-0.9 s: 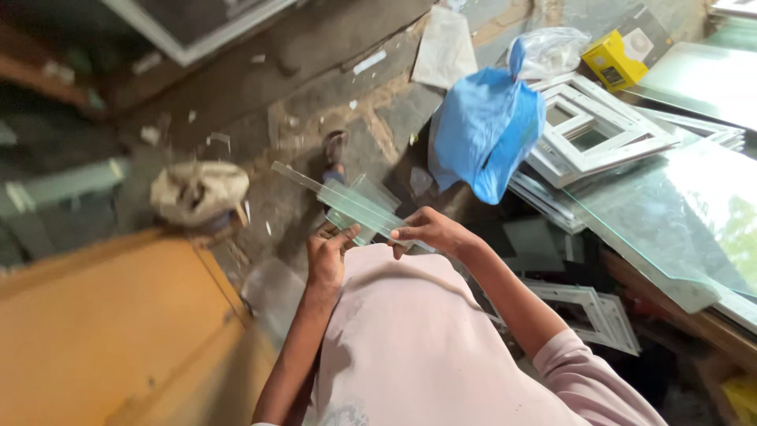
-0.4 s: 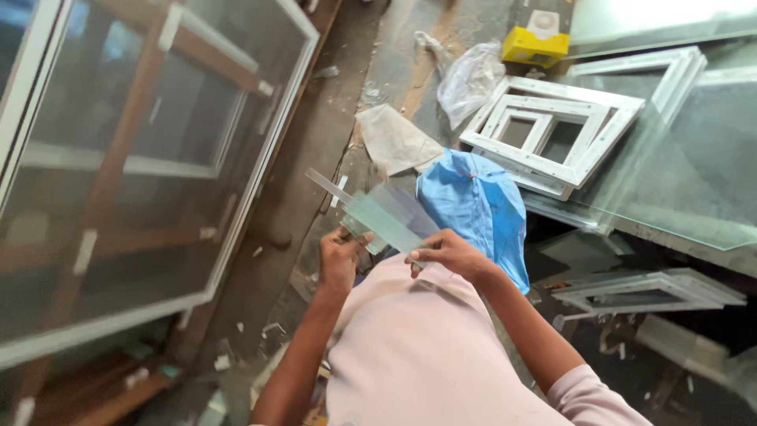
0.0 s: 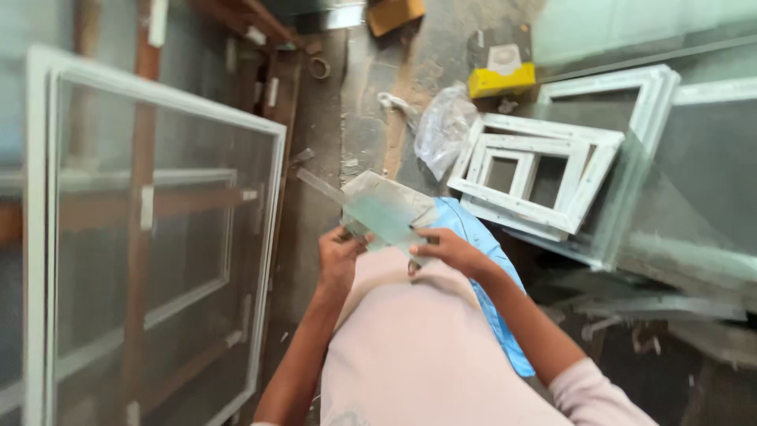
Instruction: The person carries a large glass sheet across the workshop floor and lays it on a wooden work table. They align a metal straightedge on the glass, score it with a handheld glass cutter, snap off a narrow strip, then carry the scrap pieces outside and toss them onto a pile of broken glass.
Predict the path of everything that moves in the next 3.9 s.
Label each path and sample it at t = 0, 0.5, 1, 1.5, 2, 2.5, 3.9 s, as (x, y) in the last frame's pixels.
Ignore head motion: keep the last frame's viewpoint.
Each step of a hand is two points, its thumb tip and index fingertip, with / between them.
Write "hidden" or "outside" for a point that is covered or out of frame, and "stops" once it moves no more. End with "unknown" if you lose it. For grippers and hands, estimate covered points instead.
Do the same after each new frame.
bunch of glass scraps: (381, 218) outside outside outside outside outside outside
left hand: (367, 236)/(366, 221) (443, 2)/(439, 3) outside outside outside outside outside
right hand: (410, 247)/(402, 248) outside/(462, 5) outside outside outside outside outside

